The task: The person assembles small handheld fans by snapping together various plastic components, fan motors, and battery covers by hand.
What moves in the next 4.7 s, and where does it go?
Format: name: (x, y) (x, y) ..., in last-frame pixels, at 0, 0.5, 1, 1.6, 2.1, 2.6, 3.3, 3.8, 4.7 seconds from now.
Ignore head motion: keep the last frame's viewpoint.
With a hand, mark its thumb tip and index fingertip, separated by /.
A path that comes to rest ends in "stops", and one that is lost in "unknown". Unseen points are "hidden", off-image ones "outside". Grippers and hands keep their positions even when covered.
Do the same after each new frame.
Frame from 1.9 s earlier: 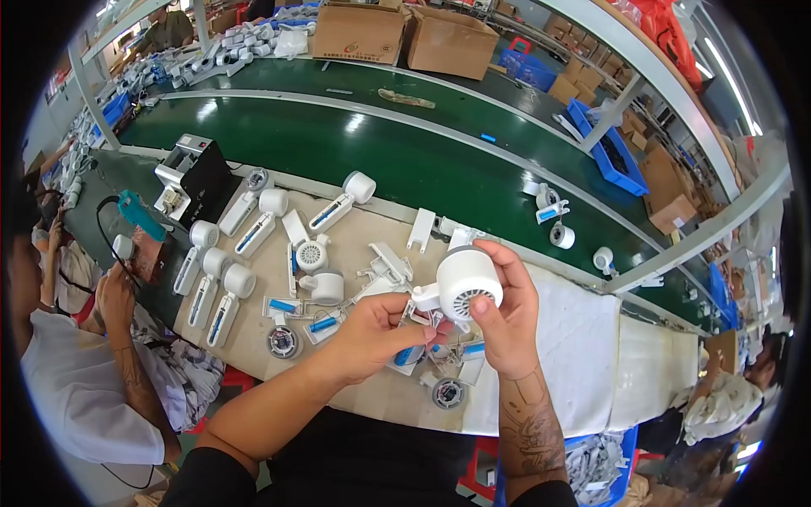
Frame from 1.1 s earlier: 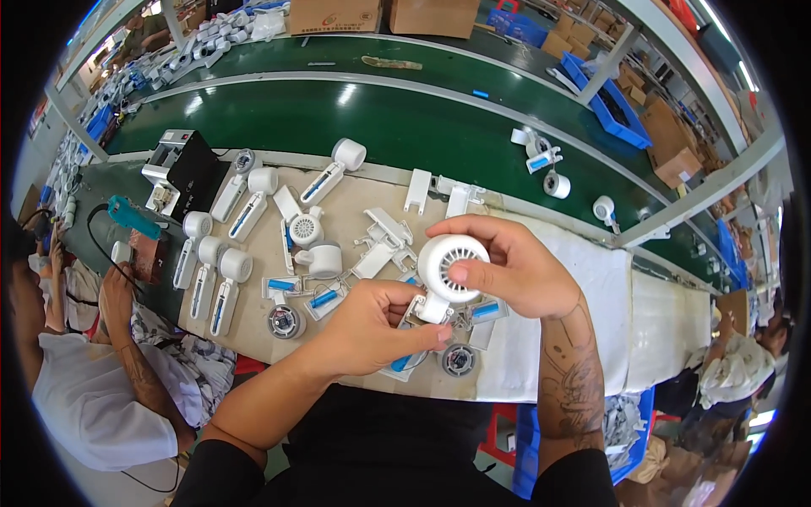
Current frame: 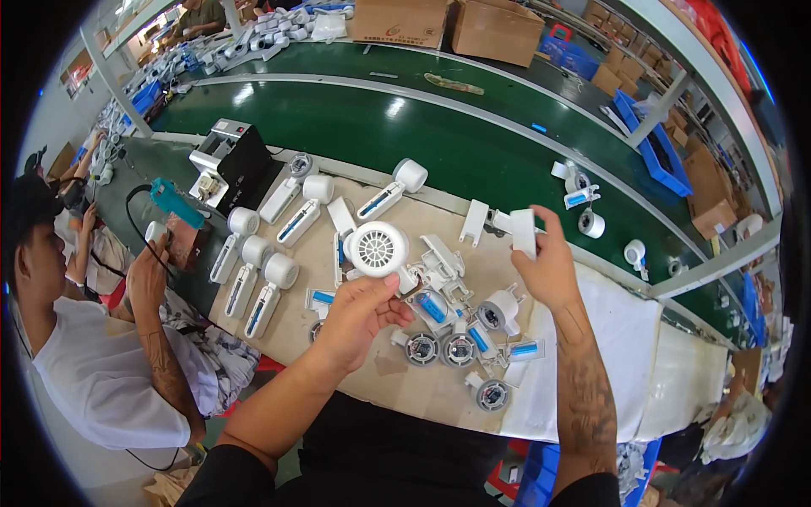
white handheld fan with blue battery: (390, 264) (419, 267) (410, 263) (403, 268) (416, 272) (402, 273) (363, 159) (352, 184) (352, 184)
white handheld fan with blue battery: (577, 185) (577, 185) (577, 185) (577, 185) (577, 185) (577, 185) (577, 185) (526, 152) (569, 187)
white fan head with wired battery tray: (590, 223) (590, 223) (590, 223) (590, 223) (590, 223) (590, 223) (590, 223) (590, 223) (561, 287)
white plastic battery cover: (523, 233) (508, 307) (484, 319) (453, 308) (445, 315) (432, 315) hidden hidden hidden
left hand: (390, 277)/(408, 290) (413, 283)/(441, 285) (403, 281)/(435, 279) (432, 298)/(436, 279) (417, 294)/(436, 282) (405, 292)/(414, 280) (361, 180)/(350, 166) (351, 199)/(342, 180) (430, 283)/(427, 276)
right hand: (515, 251)/(533, 208) (505, 323)/(537, 247) (508, 331)/(525, 306) (482, 315)/(497, 311) (447, 336)/(454, 336) (445, 340)/(442, 349) (573, 296)/(581, 315) (514, 159)/(523, 132) (558, 285)/(573, 242)

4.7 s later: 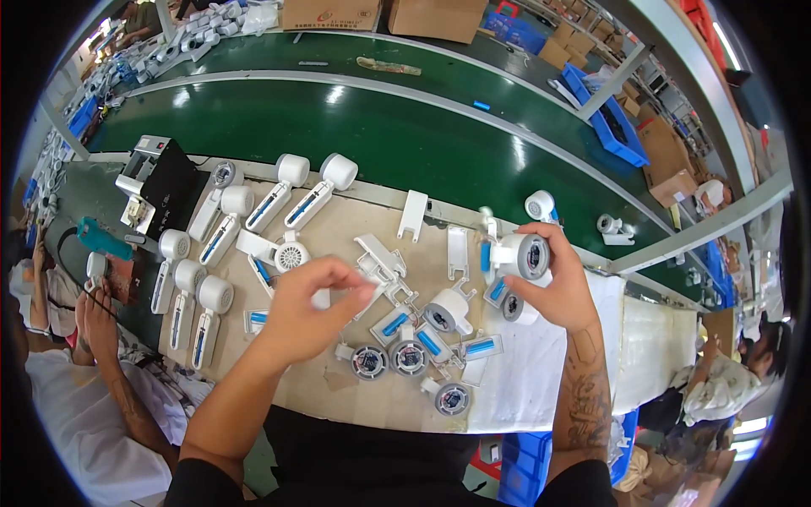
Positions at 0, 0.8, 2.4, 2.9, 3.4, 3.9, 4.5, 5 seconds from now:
white handheld fan with blue battery: (517, 256) (543, 463) (334, 347) (339, 350) (365, 340) (378, 337) (351, 347) (291, 358)
white plastic battery cover: (457, 251) (457, 251) (457, 251) (458, 234) (406, 350) (405, 358) (391, 370) (339, 387)
left hand: (365, 296)/(361, 288) (432, 318)/(442, 320) (347, 352)/(350, 326) (349, 346)/(357, 329) (347, 316)/(384, 333) (390, 339)/(400, 338) (377, 368)/(385, 351) (320, 377)/(329, 348)
right hand: (510, 280)/(523, 233) (492, 372)/(504, 301) (513, 296)/(513, 289) (455, 242)/(472, 227) (443, 369)/(426, 362) (430, 382)/(415, 370) (392, 395)/(395, 388) (348, 408)/(374, 400)

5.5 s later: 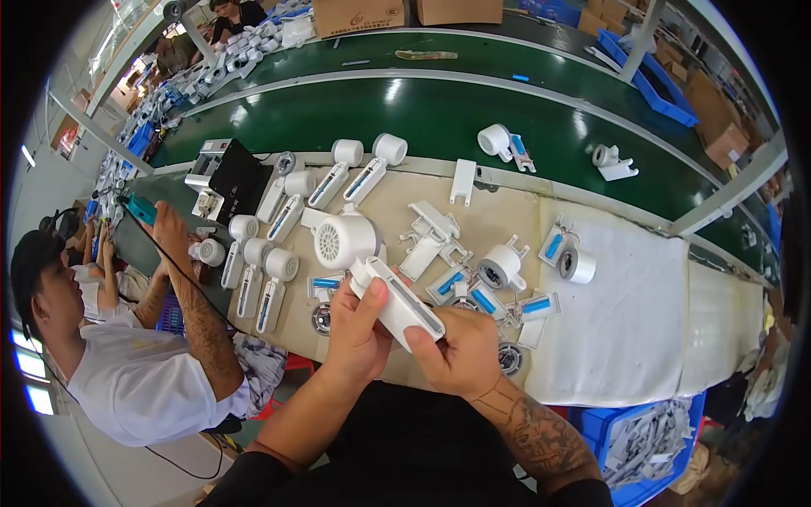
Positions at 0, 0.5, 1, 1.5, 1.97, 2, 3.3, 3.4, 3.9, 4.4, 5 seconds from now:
white handheld fan with blue battery: (366, 267) (319, 270) (296, 324) (287, 263) (279, 269) stops
white handheld fan with blue battery: (502, 143) (502, 143) (469, 140) (513, 159) (483, 248) (476, 251) (470, 283) (473, 290) (381, 268) (304, 262) (356, 238)
white plastic battery cover: (399, 311) (325, 306) hidden hidden hidden hidden hidden hidden hidden hidden hidden
white plastic battery cover: (463, 180) (463, 180) (463, 180) (463, 180) (463, 180) (463, 180) (463, 180) (463, 180) (463, 180) (465, 191) (406, 272)
left hand: (381, 281)/(393, 271) (335, 306)/(326, 287) (304, 353)/(292, 336) (296, 288)/(281, 272) (385, 266)/(408, 240) (398, 270)/(431, 241) (461, 307)/(472, 295) (471, 322)/(482, 306) (390, 295)/(414, 286) (332, 283)/(349, 280) (371, 258)/(399, 257)
right hand: (409, 331)/(427, 338) (452, 271)/(472, 284) (469, 151)/(466, 125) (514, 171)/(523, 135) (517, 234)/(509, 174) (514, 232)/(505, 175) (515, 270)/(508, 196) (508, 269)/(490, 216) (506, 193)/(492, 184) (477, 191)/(465, 183) (415, 292)/(417, 243)

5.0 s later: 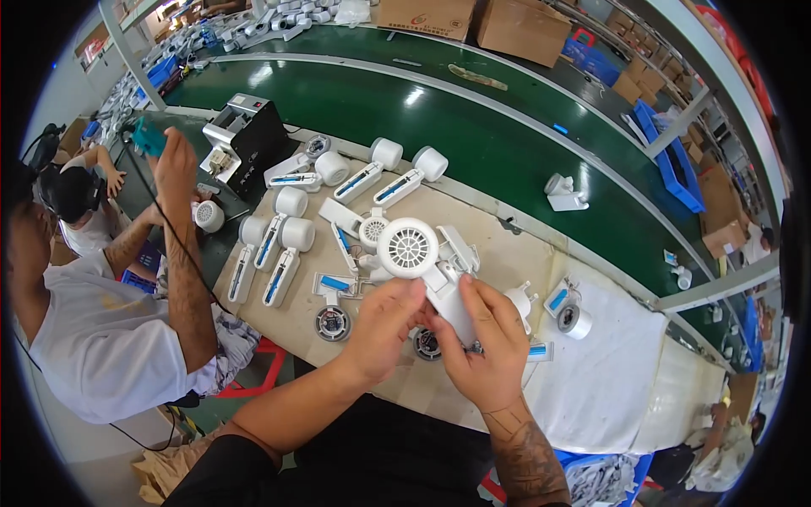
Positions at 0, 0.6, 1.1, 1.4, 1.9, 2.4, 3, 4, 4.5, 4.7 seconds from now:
white handheld fan with blue battery: (419, 262) (405, 278) (291, 317) (289, 300) (287, 291) (286, 294) stops
white handheld fan with blue battery: (561, 189) (561, 189) (561, 189) (536, 171) (517, 174) (503, 197) (528, 339) (573, 364) (571, 385) (575, 391)
white plastic battery cover: (450, 304) (432, 327) hidden hidden hidden hidden hidden hidden hidden hidden
left hand: (413, 280)/(437, 284) (414, 311)/(422, 296) (291, 346)/(281, 335) (289, 328)/(280, 314) (290, 324)/(271, 292) (349, 278)/(351, 256) (490, 335)/(486, 297) (467, 323)/(485, 312) (490, 340)/(496, 334) (496, 360)/(503, 349)
right hand: (445, 323)/(467, 279) (440, 348)/(438, 351) (553, 221)/(556, 210) (539, 186)/(550, 158) (537, 192)/(532, 169) (525, 213)/(542, 173) (539, 309)/(514, 294) (553, 327)/(567, 258) (548, 332)/(565, 255) (552, 337)/(551, 265)

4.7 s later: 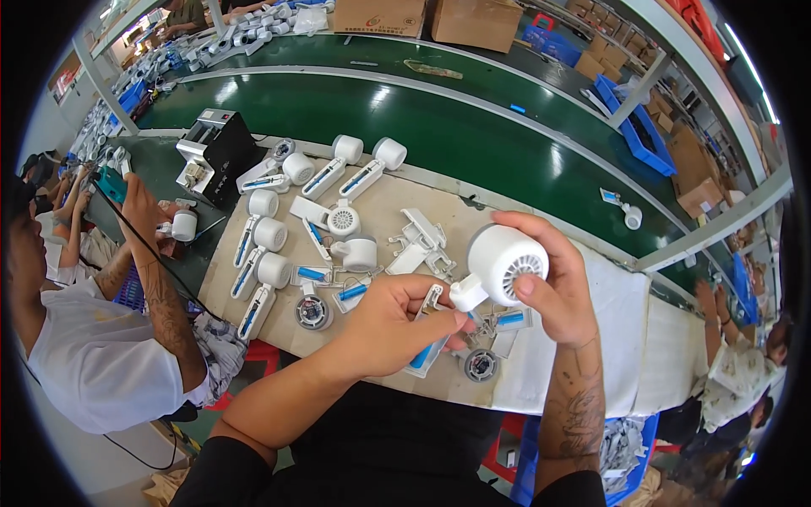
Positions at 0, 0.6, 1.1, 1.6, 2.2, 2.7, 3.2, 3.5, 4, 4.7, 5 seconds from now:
white handheld fan with blue battery: (489, 276) (385, 255) (306, 238) (360, 237) (360, 246) (355, 236) (373, 254) (367, 252) (397, 209) (378, 165) (378, 165)
white handheld fan with blue battery: (627, 213) (627, 213) (627, 213) (627, 213) (627, 213) (627, 213) (627, 213) (627, 213) (627, 213) (627, 213) (573, 170)
white plastic battery cover: (423, 228) (423, 228) (428, 223) (486, 270) (437, 324) (462, 270) (424, 291) (422, 293) (420, 255) hidden hidden
left hand: (463, 318)/(470, 309) (378, 276)/(402, 284) (328, 254)/(342, 244) (367, 256)/(396, 248) (393, 271)/(403, 248) (371, 256)/(397, 253) (411, 289)/(406, 251) (402, 280)/(405, 257) (416, 237)/(413, 225) (369, 204)/(366, 176) (299, 277)/(295, 268)
right hand: (509, 283)/(500, 218) (440, 229)/(434, 203) (427, 233)/(437, 208) (484, 266)/(504, 235) (441, 322)/(426, 263) (469, 299)/(494, 291) (438, 309)/(457, 296) (436, 299)/(442, 297) (445, 292)/(436, 293) (562, 213)/(573, 205) (572, 193)/(592, 184)

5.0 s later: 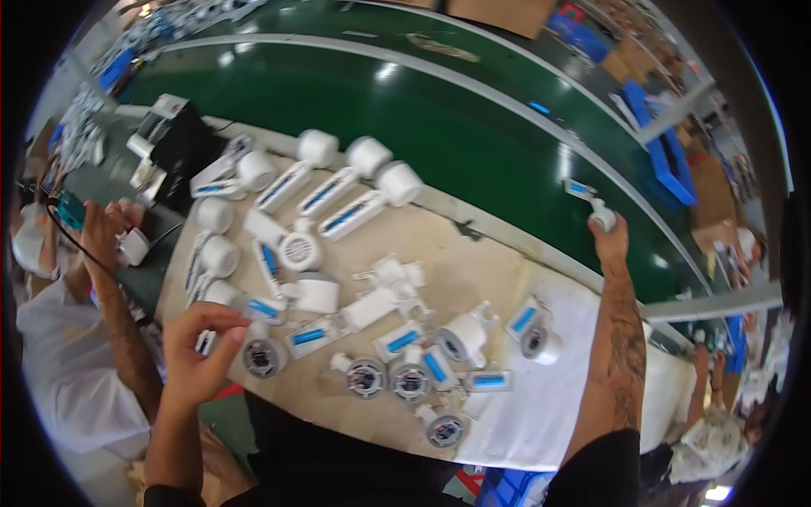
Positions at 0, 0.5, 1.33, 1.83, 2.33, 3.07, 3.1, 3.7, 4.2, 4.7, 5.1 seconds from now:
white handheld fan with blue battery: (597, 210) (539, 328) (475, 416) (460, 407) (307, 307) (276, 294) (274, 294) (308, 332) (307, 337) (287, 325) (304, 323)
white plastic battery cover: (370, 307) (370, 307) (370, 307) (370, 307) (370, 307) (394, 298) (395, 300) (365, 364) (365, 369) (343, 370) (334, 393)
left hand: (239, 331)/(235, 318) (356, 325)/(373, 278) (428, 411)/(449, 394) (437, 456)/(448, 432) (333, 364)/(343, 328) (282, 312)/(311, 303) (279, 311)/(310, 302) (310, 331)/(352, 325) (345, 356)/(354, 324) (314, 360)/(325, 327) (302, 371)/(334, 344)
right hand: (583, 217)/(607, 208) (542, 334)/(577, 254) (497, 427)/(539, 329) (471, 446)/(460, 362) (511, 337)/(511, 327) (412, 311)/(402, 293) (414, 316)/(409, 296) (389, 372)/(414, 369) (380, 365)/(410, 351) (346, 399)/(355, 381) (350, 413)/(369, 404)

